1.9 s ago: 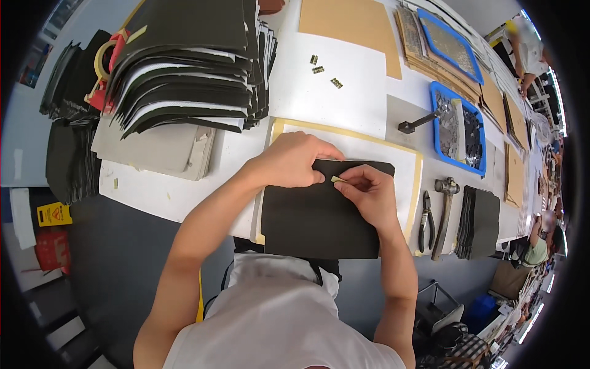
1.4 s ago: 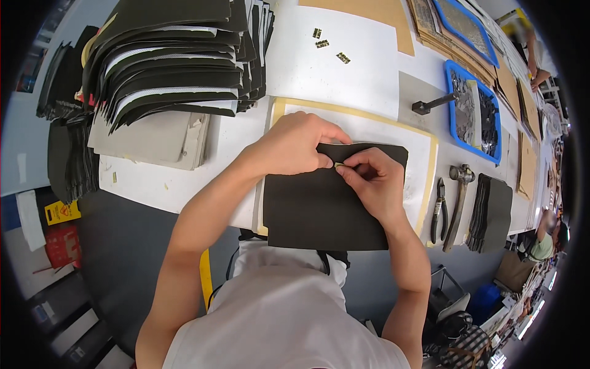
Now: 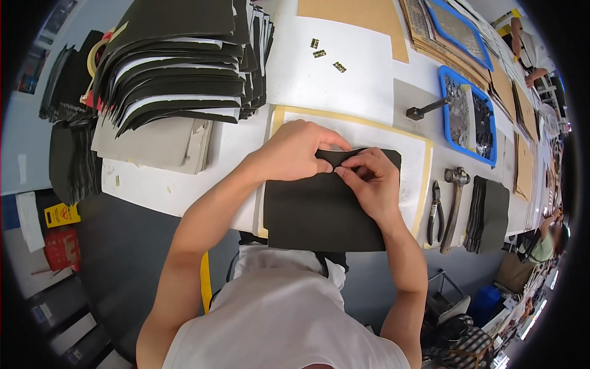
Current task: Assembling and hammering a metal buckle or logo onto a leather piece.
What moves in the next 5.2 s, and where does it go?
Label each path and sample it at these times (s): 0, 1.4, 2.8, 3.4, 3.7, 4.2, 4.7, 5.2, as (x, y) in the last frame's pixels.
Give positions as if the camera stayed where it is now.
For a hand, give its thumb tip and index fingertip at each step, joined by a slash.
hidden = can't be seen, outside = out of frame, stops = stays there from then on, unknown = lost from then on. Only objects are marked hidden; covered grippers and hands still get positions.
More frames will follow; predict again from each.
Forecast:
black leather panel with grey backing: (330, 201) (330, 202) (337, 200) (335, 202) (333, 203) (356, 267) (369, 203) (390, 237)
left hand: (323, 171)/(344, 149) (325, 172)/(347, 150) (330, 174)/(339, 147) (332, 178)/(341, 149) (331, 179)/(340, 150) (348, 255)/(364, 254) (342, 151)/(360, 129) (335, 235)/(355, 242)
right hand: (342, 171)/(345, 165) (341, 173)/(344, 168) (382, 166)/(390, 155) (376, 169)/(384, 158) (374, 170)/(381, 159) (394, 166)/(377, 143) (411, 198)/(411, 184) (419, 219)/(423, 206)

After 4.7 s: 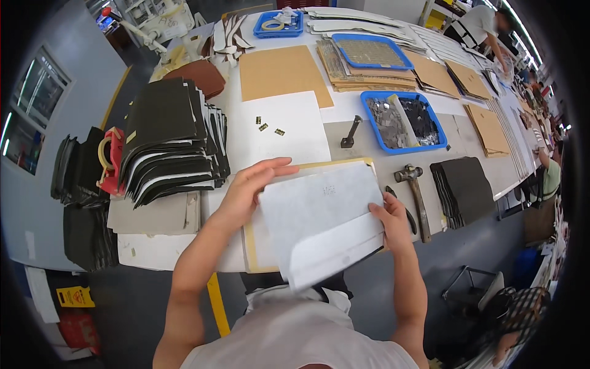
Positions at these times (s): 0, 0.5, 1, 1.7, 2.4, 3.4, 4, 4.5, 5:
black leather panel with grey backing: (323, 221) (353, 243) (353, 257) (345, 243) (331, 209) (326, 216) stops
small silver backing plate: hidden hidden hidden hidden hidden hidden hidden (356, 161) (341, 172)
left hand: (283, 188)/(291, 170) (303, 252)/(316, 250) (307, 228)/(314, 212) (305, 216)/(297, 192) (252, 209)/(251, 201) (326, 210)/(324, 186) (322, 209)/(320, 185) (328, 206)/(327, 183) (329, 209)/(329, 183)
right hand: (368, 209)/(365, 198) (388, 223)/(388, 212) (399, 231)/(397, 227) (392, 212)/(390, 209) (377, 196)/(377, 205) (405, 126)/(402, 122) (402, 119)/(403, 118) (363, 162)/(360, 157) (344, 179)/(346, 169)

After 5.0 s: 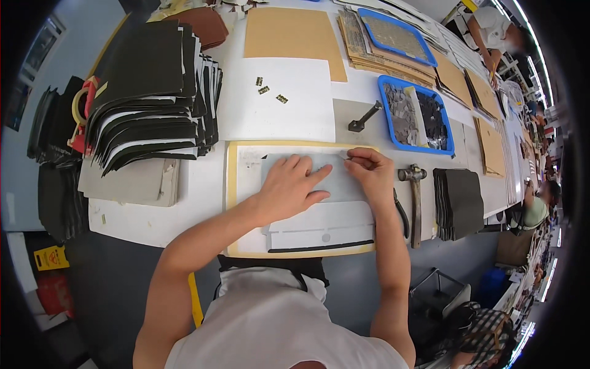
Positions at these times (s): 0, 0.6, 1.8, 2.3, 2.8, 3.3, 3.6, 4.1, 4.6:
small silver backing plate: (344, 156) (326, 171) (322, 168) (315, 167) (318, 170) stops
small black cover patch: hidden hidden hidden hidden hidden hidden hidden (435, 123) (414, 138)
left hand: (324, 195)/(329, 167) (314, 179)/(316, 165) (317, 174)/(313, 172) (310, 173)/(309, 170) stops
right hand: (345, 164)/(349, 154) (330, 178)/(331, 166) (333, 169)/(335, 164) (425, 133)/(427, 122) (425, 132)/(420, 126) (420, 116)/(415, 95) (424, 132)/(417, 116) (434, 131)/(435, 125) (413, 141)/(414, 128)

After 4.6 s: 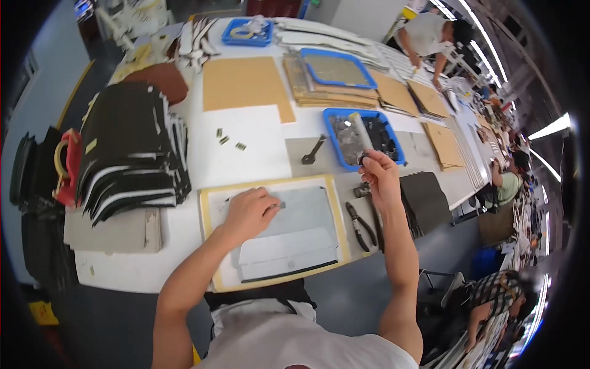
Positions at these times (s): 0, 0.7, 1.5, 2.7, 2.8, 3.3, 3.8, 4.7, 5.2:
small black cover patch: (363, 159) (282, 204) (284, 204) (286, 205) (288, 207) (279, 203) (283, 204) hidden hidden
black metal punch tool: (314, 150) (314, 150) (314, 150) (314, 150) (314, 150) (314, 150) (314, 150) (298, 194) (290, 196)
right hand: (363, 161)/(362, 149) (288, 201)/(287, 202) (291, 202)/(291, 201) (290, 206)/(292, 205) (293, 206)/(295, 206) (286, 203)/(289, 201) (291, 205)/(295, 203) (296, 197)/(295, 193) (289, 202)/(287, 196)

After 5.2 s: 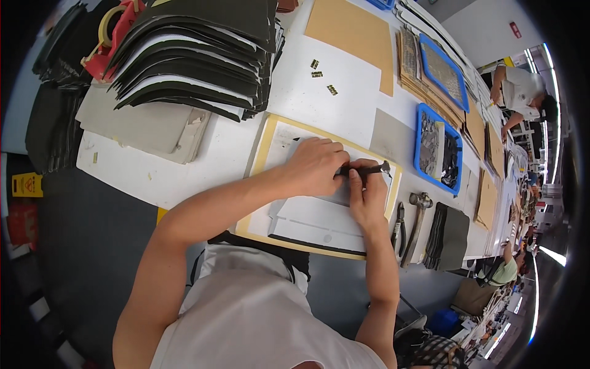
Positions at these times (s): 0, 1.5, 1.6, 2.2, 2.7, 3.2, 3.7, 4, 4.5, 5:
black metal punch tool: (363, 170) (353, 161) (354, 161) (358, 163) (361, 166) (360, 166) (359, 166) (355, 164) (356, 163) (392, 129)
ball-peen hammer: (416, 223) (416, 223) (416, 223) (413, 218) (461, 203) hidden (552, 245) (441, 172) (429, 180) (416, 221)
left hand: (337, 174)/(339, 166) (337, 172)/(340, 162) (336, 171)/(341, 162) (345, 172)/(345, 163) (346, 176)/(348, 168) (345, 176)/(349, 167) (345, 178)/(347, 169) (344, 175)/(345, 167) (346, 175)/(347, 169) (386, 144)/(382, 137)
right hand: (353, 172)/(353, 166) (351, 178)/(353, 149) (352, 177)/(353, 149) (405, 241)/(416, 229) (431, 233)/(433, 229) (513, 236)/(506, 229) (526, 239)/(516, 229) (448, 219)/(455, 218) (429, 219)/(435, 222) (402, 240)/(413, 233)

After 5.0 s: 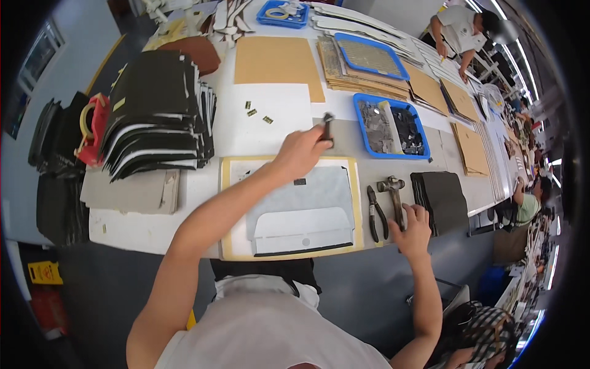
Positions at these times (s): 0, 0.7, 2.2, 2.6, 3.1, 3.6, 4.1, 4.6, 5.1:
black leather panel with grey backing: (301, 208) (301, 208) (301, 208) (301, 208) (334, 196) (314, 208) (320, 220) (311, 197) (244, 132)
gold metal logo plate: hidden hidden hidden hidden (309, 257) (311, 233) (313, 234) (312, 262) (212, 211)
black metal punch tool: (326, 129) (344, 130) (344, 130) (344, 130) (344, 130) (344, 130) (344, 130) hidden hidden
black-handled pliers: (376, 213) (357, 188) (328, 183) (380, 196) hidden hidden hidden hidden (371, 217)
left hand: (328, 144)/(323, 140) (318, 237)/(324, 205) (309, 261)/(318, 220) (301, 256)/(314, 233) (275, 157)/(280, 146) (299, 187)/(295, 176) (310, 210)/(303, 198) (268, 152)/(270, 136) (165, 95)/(161, 83)
right hand: (389, 222)/(399, 212) (364, 205)/(361, 187) (342, 185)/(337, 179) (374, 207)/(383, 193) (312, 273)/(313, 252) (319, 246)/(305, 247) (317, 254)/(305, 238) (327, 280)/(329, 237) (294, 250)/(286, 244)

